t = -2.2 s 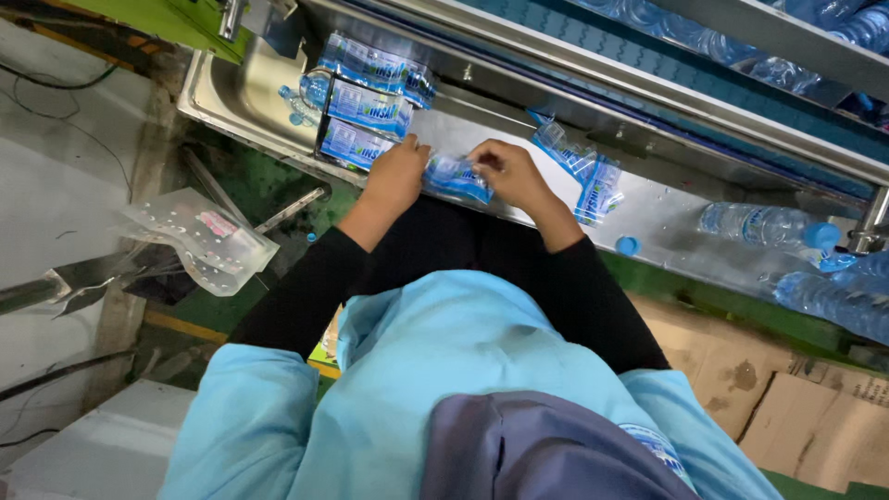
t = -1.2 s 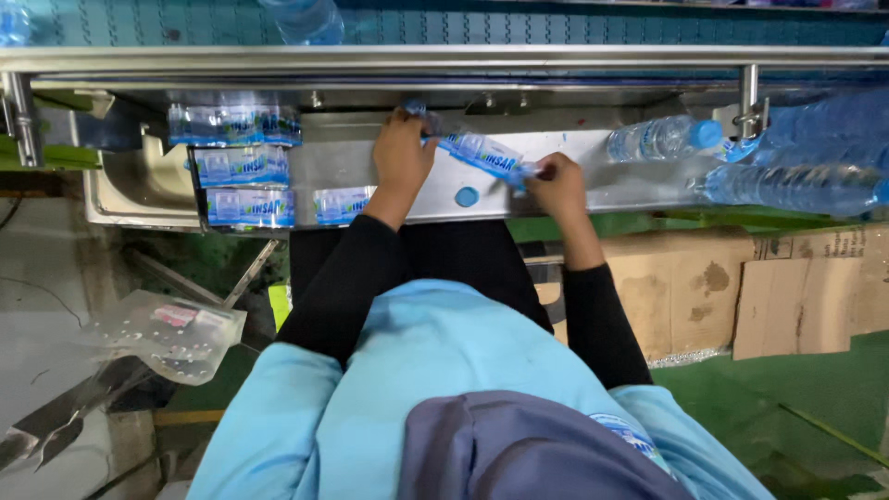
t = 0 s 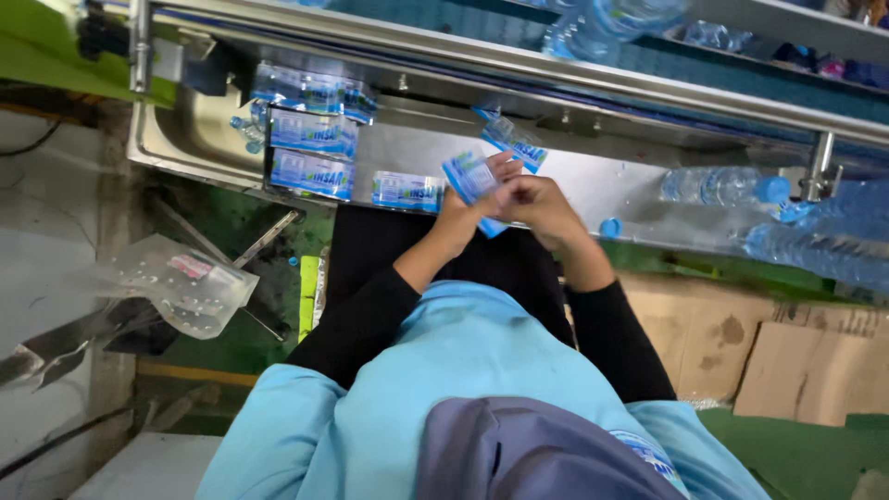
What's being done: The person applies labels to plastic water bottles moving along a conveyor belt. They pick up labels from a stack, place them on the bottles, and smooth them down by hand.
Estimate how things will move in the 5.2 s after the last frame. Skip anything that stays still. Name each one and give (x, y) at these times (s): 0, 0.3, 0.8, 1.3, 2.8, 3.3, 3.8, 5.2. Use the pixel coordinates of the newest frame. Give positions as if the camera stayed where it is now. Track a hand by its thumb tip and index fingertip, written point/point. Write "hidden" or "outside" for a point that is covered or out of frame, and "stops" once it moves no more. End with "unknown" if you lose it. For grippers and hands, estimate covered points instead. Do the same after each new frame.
stack of blue bottle labels: (474, 186) (359, 169) (427, 189) (268, 206) (325, 211) (400, 167) (349, 178) (419, 249)
blue bottle label: (511, 140) (508, 138) (449, 205) hidden hidden hidden hidden hidden
blue bottle label: (407, 192) (407, 192) (407, 192) (394, 186) (414, 174) (434, 185) hidden hidden
left hand: (513, 194)/(509, 156) (364, 151)/(376, 141) (446, 172)/(459, 167) (266, 200)/(273, 175) (310, 186)/(319, 176) (417, 155)/(420, 142) (348, 158)/(355, 138) (430, 252)/(453, 247)
right hand: (490, 212)/(497, 199) (524, 169)/(532, 141) (458, 208)/(459, 196) (404, 191)/(412, 167) (427, 183)/(428, 171) (435, 203)/(445, 179) outside unknown

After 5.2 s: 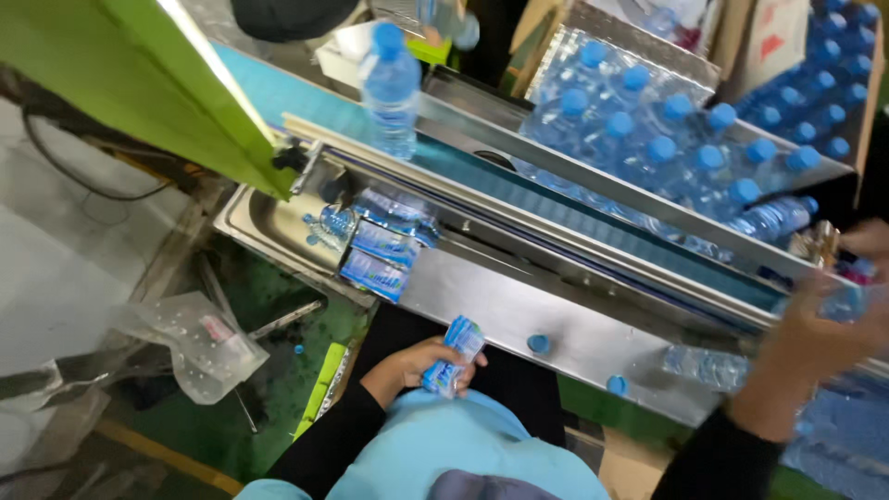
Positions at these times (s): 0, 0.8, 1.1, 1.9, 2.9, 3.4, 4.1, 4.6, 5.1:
stack of blue bottle labels: (454, 356) (435, 347) (434, 346) (443, 343) (438, 348) (447, 346) (432, 346) stops
water bottle with blue cap: (392, 94) (478, 135) (617, 205) outside hidden hidden hidden hidden hidden
blue label with red tape: hidden hidden hidden hidden (587, 365) (485, 269) (478, 245) stops
left hand: (464, 361)/(483, 362) (441, 351)/(458, 353) (441, 351)/(458, 353) (450, 349)/(466, 351) (446, 352)/(463, 356) (453, 352)/(468, 356) (439, 351)/(457, 354) stops

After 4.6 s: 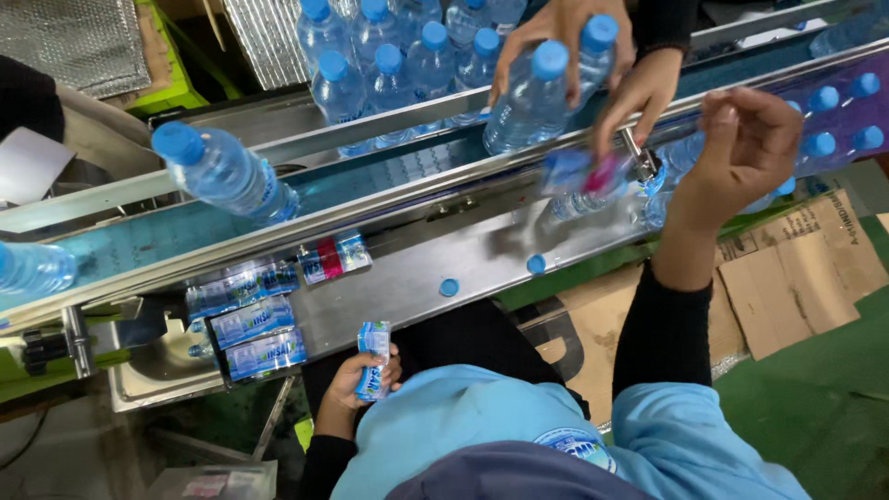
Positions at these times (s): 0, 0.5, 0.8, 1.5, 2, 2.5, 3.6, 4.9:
stack of blue bottle labels: (372, 360) (377, 362) (384, 371) (361, 364) (353, 323) (393, 313) (386, 331) (392, 324)
blue label with pink-red tape: hidden (477, 246) (455, 249) (338, 298) stops
left hand: (382, 361)/(397, 351) (384, 364)/(403, 352) (391, 375)/(412, 364) (376, 364)/(391, 343) (373, 318)/(379, 305) (409, 298)/(399, 290) (371, 309)/(396, 303) (394, 321)/(403, 305)
right hand: (740, 101)/(743, 101) (490, 245)/(509, 239) (469, 251)/(483, 240) (351, 287)/(349, 278) (421, 286)/(421, 279) (416, 302)/(417, 295) (590, 41)/outside (732, 169)/(828, 178)

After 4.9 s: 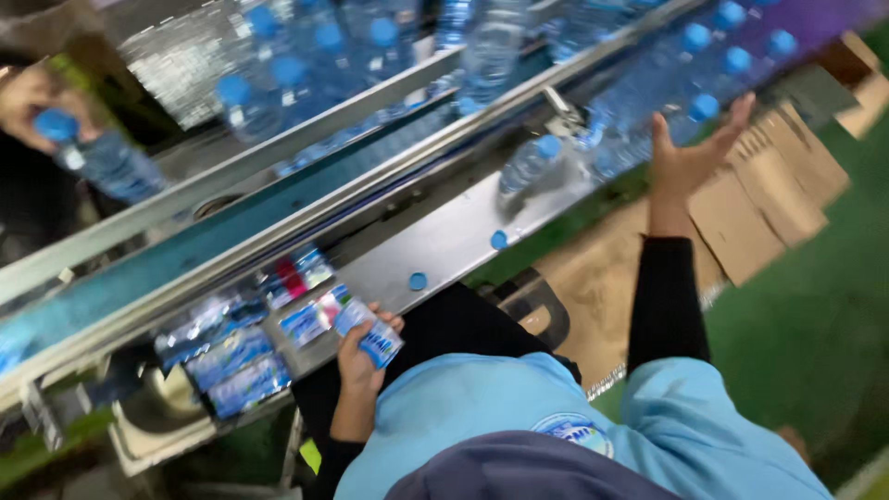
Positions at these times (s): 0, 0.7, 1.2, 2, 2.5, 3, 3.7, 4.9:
stack of blue bottle labels: (368, 332) (362, 331) (325, 333) (364, 309) (352, 292) (323, 332) (325, 343) (418, 311)
water bottle with blue cap: (650, 143) (607, 184) (361, 247) (351, 250) (365, 238) stops
water bottle with blue cap: hidden hidden hidden hidden hidden (683, 121) (687, 149) (417, 223)
blue bottle label: hidden hidden hidden (373, 214) (360, 250) hidden hidden hidden
left hand: (369, 328)/(375, 311) (369, 319)/(373, 300) (333, 309)/(335, 304) (367, 289)/(377, 277) (388, 283)/(359, 262) (338, 312)/(324, 297) (337, 334)/(331, 309) (427, 283)/(443, 283)
right hand: (655, 113)/(741, 102) (614, 180)/(654, 147) (360, 266)/(364, 215) (380, 242)/(382, 240) (366, 265)/(361, 205) (701, 92)/(774, 78) (686, 133)/(742, 115) (484, 235)/(498, 230)

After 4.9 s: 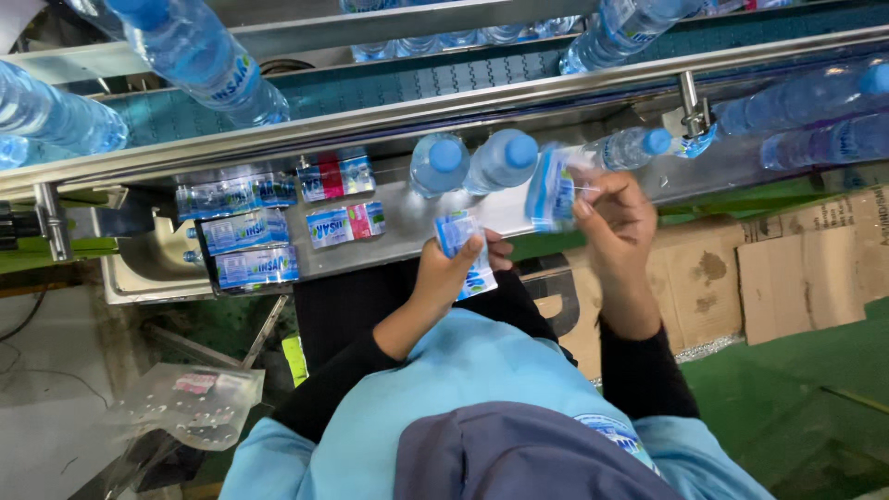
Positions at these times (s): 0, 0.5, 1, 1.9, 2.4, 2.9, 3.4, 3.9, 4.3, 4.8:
stack of blue bottle labels: (465, 254) (424, 244) (415, 251) (396, 258) (435, 255) (487, 251) (449, 228) (498, 139) (509, 136) (512, 120)
water bottle with blue cap: (831, 144) (831, 144) (831, 144) (793, 195) (565, 154) (577, 153) stops
blue bottle label: (553, 187) (489, 166) (486, 169) (486, 169) (486, 169) (486, 169) (486, 169) hidden hidden hidden
blue bottle label: hidden hidden hidden hidden hidden (521, 241) outside (603, 1) hidden hidden
blue bottle label: hidden hidden hidden hidden hidden hidden hidden hidden outside (613, 5)
left hand: (488, 229)/(500, 234) (449, 231)/(458, 224) (432, 242)/(442, 235) (411, 246)/(419, 236) (466, 237)/(464, 231) (511, 228)/(504, 226) (461, 216)/(481, 202) (530, 118)/(526, 114) (521, 89)/(545, 99) (538, 88)/(549, 82)
right hand: (573, 201)/(588, 201) (504, 171)/(524, 130) (548, 174)/(622, 102) (796, 178)/(863, 170) (554, 175)/(596, 117) (543, 233)/(552, 231) outside (568, 114)/(604, 61) outside outside

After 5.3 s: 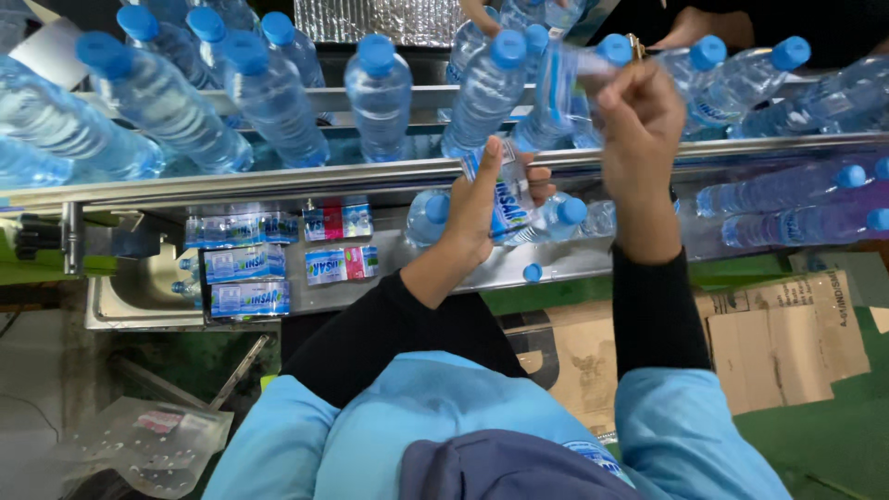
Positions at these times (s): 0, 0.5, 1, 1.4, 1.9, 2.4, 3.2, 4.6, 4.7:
stack of blue bottle labels: (500, 192) (482, 175) (496, 196) (486, 181) (478, 184) (494, 183) (485, 186) (507, 178) (507, 172)
blue bottle label: (567, 83) (542, 98) hidden hidden hidden hidden hidden hidden hidden
blue bottle label: hidden hidden hidden (519, 183) (556, 53) (573, 99) hidden hidden hidden
left hand: (496, 144)/(534, 162) (504, 154)/(513, 146) (504, 155)/(527, 171) (507, 158)/(506, 168) (489, 154)/(511, 152) (521, 162)/(527, 161) (506, 173)/(519, 157) (530, 162)/(533, 156) (535, 163)/(532, 158)
right hand: (591, 100)/(607, 105) (536, 104)/(602, 27) (582, 115)/(591, 111) (538, 165)/(547, 153) (558, 52)/(565, 55) (567, 143)/(616, 89) (600, 78)/(648, 35) (567, 150)/(597, 113) (537, 171)/(552, 158)

